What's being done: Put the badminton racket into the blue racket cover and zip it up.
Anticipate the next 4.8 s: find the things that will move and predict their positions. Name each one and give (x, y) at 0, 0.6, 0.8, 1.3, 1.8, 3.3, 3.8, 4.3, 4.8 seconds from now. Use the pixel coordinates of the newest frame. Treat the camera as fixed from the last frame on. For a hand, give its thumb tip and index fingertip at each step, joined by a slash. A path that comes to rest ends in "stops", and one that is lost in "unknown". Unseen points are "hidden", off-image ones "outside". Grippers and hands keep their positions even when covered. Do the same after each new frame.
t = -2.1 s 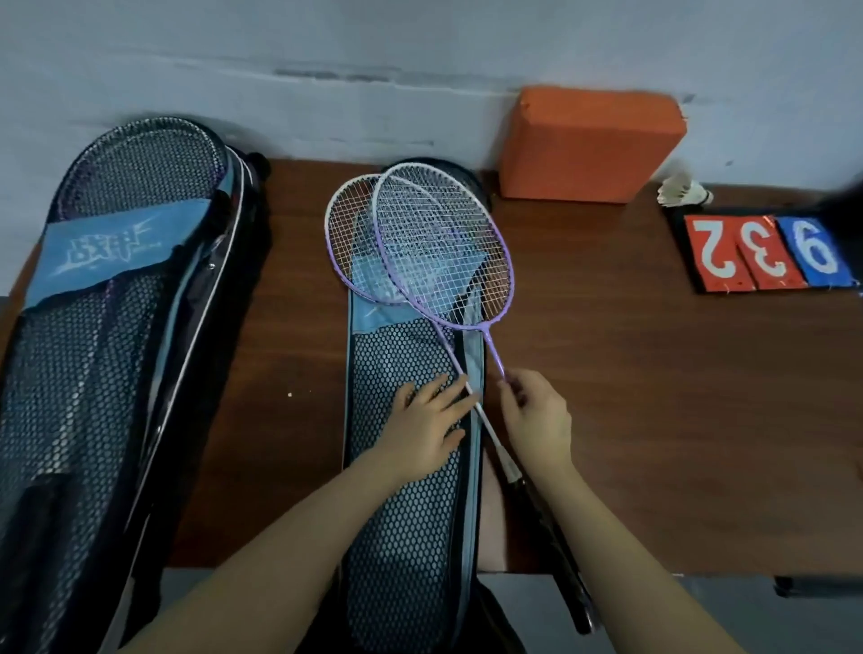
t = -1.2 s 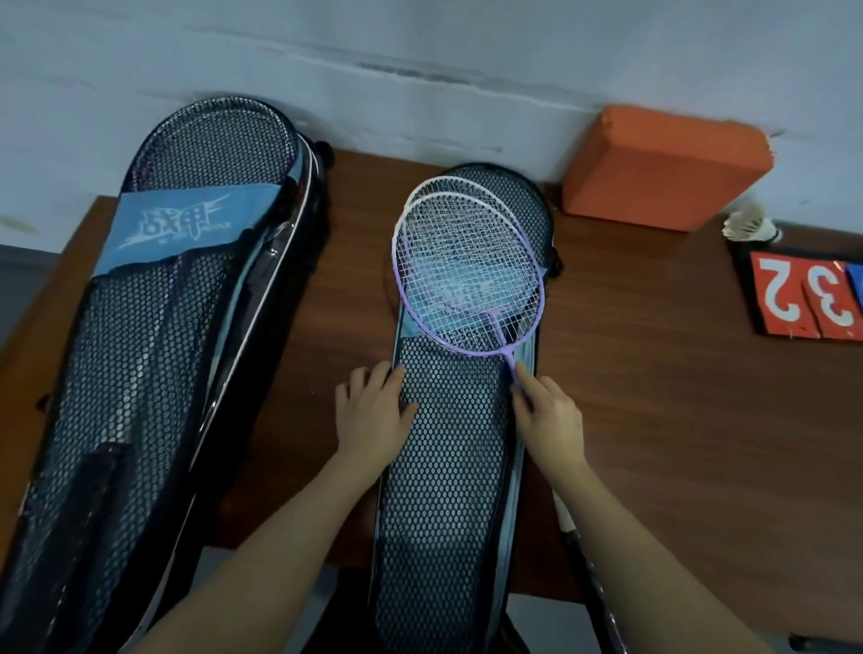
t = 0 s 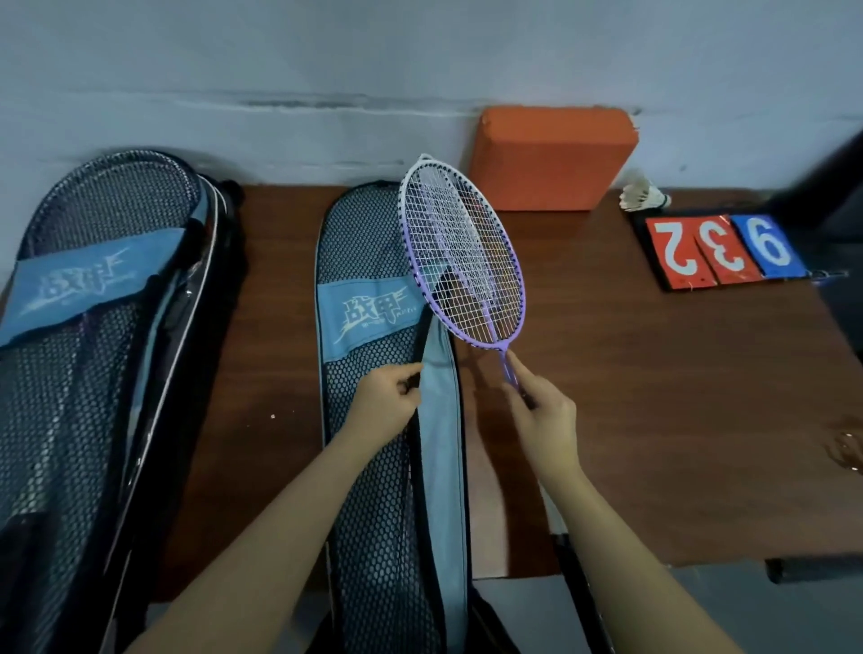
purple and white badminton racket: (507, 363) (559, 392) (571, 416) (567, 428) (601, 408) (641, 476) (556, 416) (526, 392) (560, 394)
purple and white badminton racket: (494, 334) (549, 360) (564, 384) (544, 391) (559, 376) (559, 434) (492, 391) (407, 371) (407, 371)
blue and black mesh racket cover: (388, 405) (407, 403) (421, 410) (428, 399) (428, 396) (468, 401) (447, 423) (412, 417) (406, 414)
left hand: (418, 388)/(424, 365) (417, 356)/(405, 323) (444, 351)/(423, 319) (487, 374)/(474, 338) (483, 373)/(464, 333) (502, 349)/(487, 298) (473, 391)/(461, 339) (439, 381)/(424, 336) (433, 372)/(415, 334)
right hand: (506, 387)/(510, 346) (575, 440)/(563, 389) (593, 466)/(579, 406) (558, 456)/(551, 434) (578, 425)/(570, 419) (623, 502)/(604, 482) (536, 438)/(525, 431) (517, 399)/(515, 388) (560, 401)/(557, 392)

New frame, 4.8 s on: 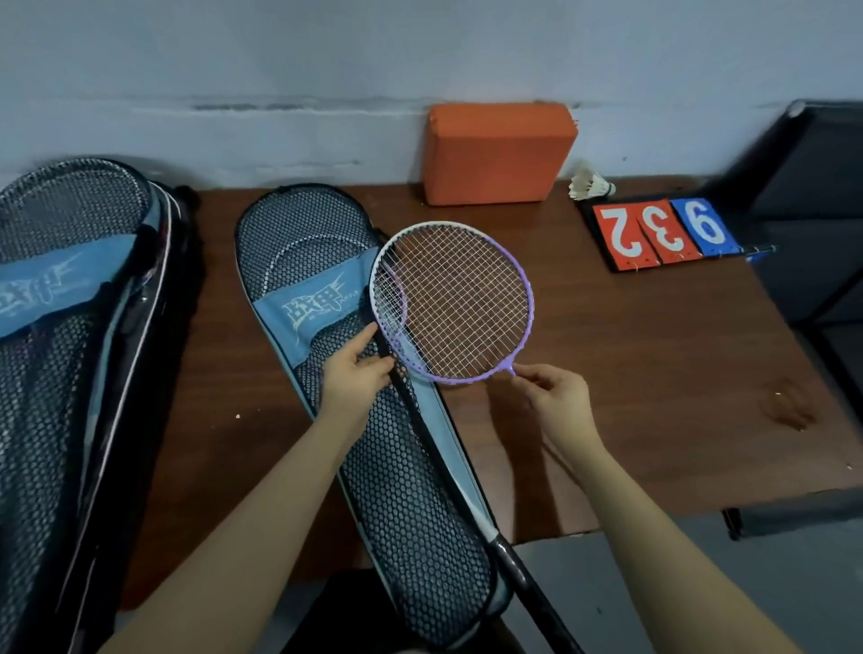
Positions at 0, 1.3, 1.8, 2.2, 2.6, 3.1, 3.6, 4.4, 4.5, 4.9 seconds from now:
purple and white badminton racket: (512, 372) (360, 332) (366, 347) (371, 345) (388, 363) (376, 351) (343, 344) (353, 390) (355, 389) (345, 396)
purple and white badminton racket: (391, 367) (391, 367) (391, 367) (391, 367) (391, 367) (391, 367) (391, 367) (359, 396) (360, 397) (343, 407)
blue and black mesh racket cover: (367, 402) (332, 374) (338, 386) (338, 385) (352, 397) (353, 391) (335, 408) (337, 418) (340, 422) (323, 439)
left hand: (390, 359)/(372, 324) (334, 358)/(332, 312) (351, 374)/(329, 334) (436, 469)/(402, 419) (436, 498)/(438, 459) (453, 482)/(430, 461) (394, 503)/(390, 475) (403, 501)/(397, 472) (407, 497)/(400, 469) (385, 535)/(381, 503)
right hand: (513, 379)/(510, 370) (363, 349)/(362, 338) (399, 388)/(396, 371) (462, 487)/(458, 468) (475, 513)/(486, 511) (472, 485)/(477, 480) (406, 475)/(414, 465) (461, 629)/(469, 576) (464, 637)/(473, 578) (471, 604)/(492, 558)

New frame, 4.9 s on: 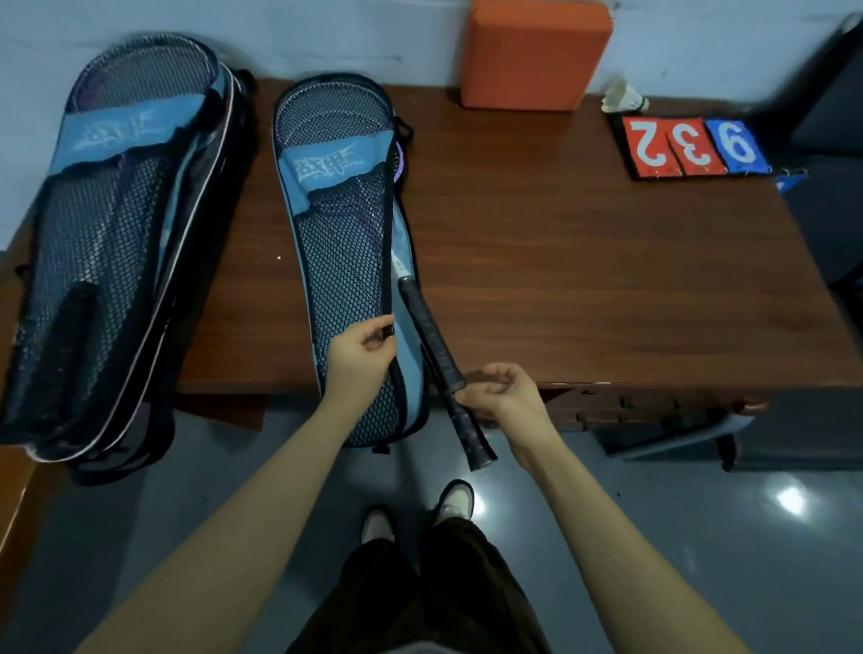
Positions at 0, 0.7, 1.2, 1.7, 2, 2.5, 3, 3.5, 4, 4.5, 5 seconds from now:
purple and white badminton racket: (369, 216) (366, 216) (356, 222) (351, 221) (353, 217) (351, 222) (333, 233) (331, 226) (387, 206) (410, 198) (390, 203)
purple and white badminton racket: (367, 236) (359, 238) (349, 240) (342, 242) (342, 227) (339, 230) (323, 237) (319, 229) (377, 211) (403, 202) (383, 207)
blue and black mesh racket cover: (348, 249) (346, 248) (342, 254) (333, 253) (332, 253) (333, 258) (324, 266) (328, 257) (397, 238) (422, 235) (403, 241)
left hand: (392, 338)/(391, 317) (396, 332)/(396, 306) (394, 336)/(390, 313) (406, 393)/(386, 355) (404, 383)/(396, 346) (395, 376)/(389, 339) (386, 379)/(380, 343) (392, 377)/(391, 345) (474, 360)/(478, 327) (439, 211)/(425, 194) (416, 210)/(402, 212)
right hand: (458, 399)/(481, 373) (432, 408)/(446, 374) (423, 463)/(435, 394) (425, 473)/(444, 420) (422, 427)/(454, 372) (416, 413)/(455, 375) (408, 395)/(404, 379) (414, 386)/(412, 382) (518, 357)/(529, 370) (481, 226)/(491, 224) (437, 187)/(449, 188)

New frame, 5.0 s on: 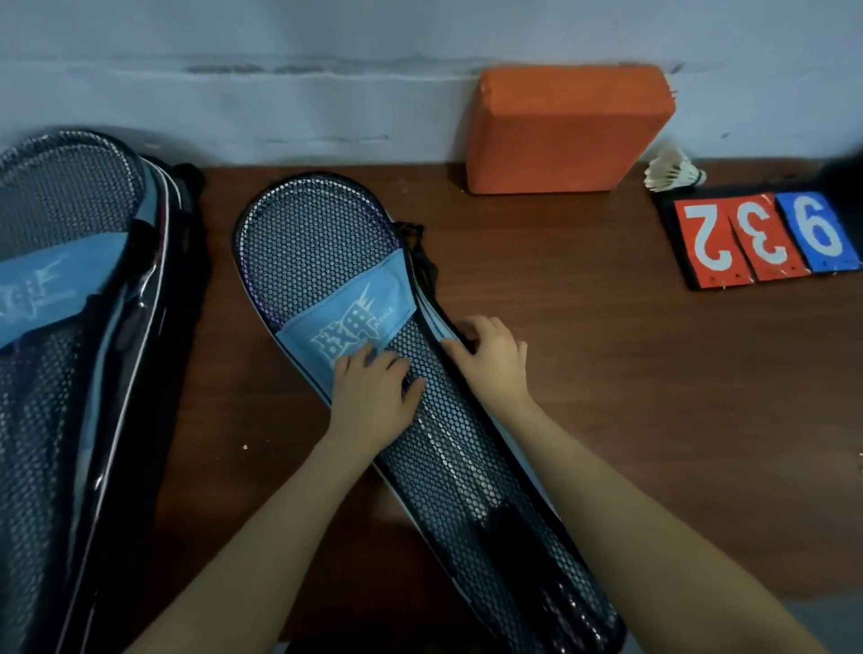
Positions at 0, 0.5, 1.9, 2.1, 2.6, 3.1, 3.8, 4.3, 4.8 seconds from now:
purple and white badminton racket: (388, 375) (387, 350) (397, 386) (399, 390) (400, 399) (409, 412) (382, 432) (361, 402) (403, 426)
purple and white badminton racket: (379, 382) (379, 358) (389, 395) (391, 399) (392, 408) (399, 422) (376, 444) (355, 413) (397, 436)
blue and black mesh racket cover: (407, 411) (398, 383) (404, 395) (406, 398) (407, 405) (414, 423) (395, 442) (389, 421) (423, 436)
left hand: (423, 377)/(403, 364) (391, 269)/(386, 264) (374, 260)/(365, 224) (368, 263)/(361, 231) (358, 230)/(366, 228) (375, 229)/(379, 231) (416, 361)/(428, 346) (386, 316)/(387, 318) (478, 392)/(487, 377)
right hand: (448, 333)/(462, 322) (423, 290)/(425, 285) (388, 231)/(381, 201) (380, 235)/(377, 224) (394, 234)/(384, 236) (432, 270)/(423, 272) (451, 358)/(441, 356) (488, 381)/(479, 385) (510, 408)/(497, 408)

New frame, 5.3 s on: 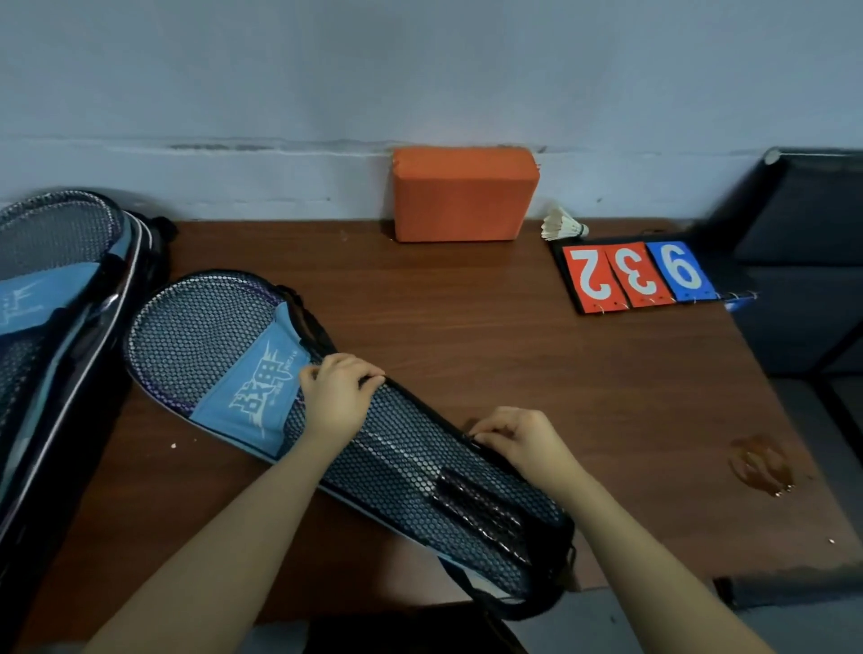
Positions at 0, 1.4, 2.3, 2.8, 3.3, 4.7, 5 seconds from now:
purple and white badminton racket: (324, 411) (350, 399) (348, 408) (348, 403) (346, 394) outside outside
purple and white badminton racket: (318, 421) (346, 407) (342, 417) (340, 409) (339, 400) outside outside
blue and black mesh racket cover: (344, 432) (375, 416) (376, 441) (366, 445) (367, 443) outside outside
left hand: (379, 366)/(381, 370) (499, 413)/(489, 392) (389, 464)/(347, 430) (330, 454)/(309, 414) (338, 459)/(304, 417) outside outside
right hand: (478, 435)/(468, 438) (581, 483)/(582, 480) (476, 432)/(462, 406) (430, 460)/(415, 420) (409, 409)/(405, 376) outside (1, 417)/(11, 405)

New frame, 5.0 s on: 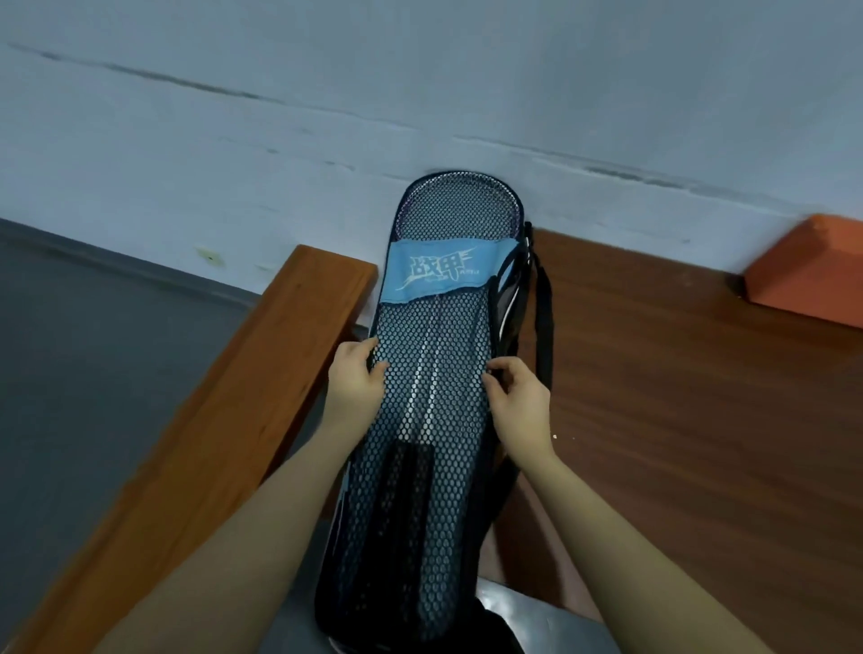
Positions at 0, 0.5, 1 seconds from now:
blue and black mesh racket cover: (431, 378) (421, 377) (415, 385)
left hand: (383, 357)/(371, 334) (373, 368)/(367, 333) (366, 374)/(359, 350)
right hand: (488, 372)/(488, 363) (452, 373)/(468, 352) (459, 391)/(468, 377)

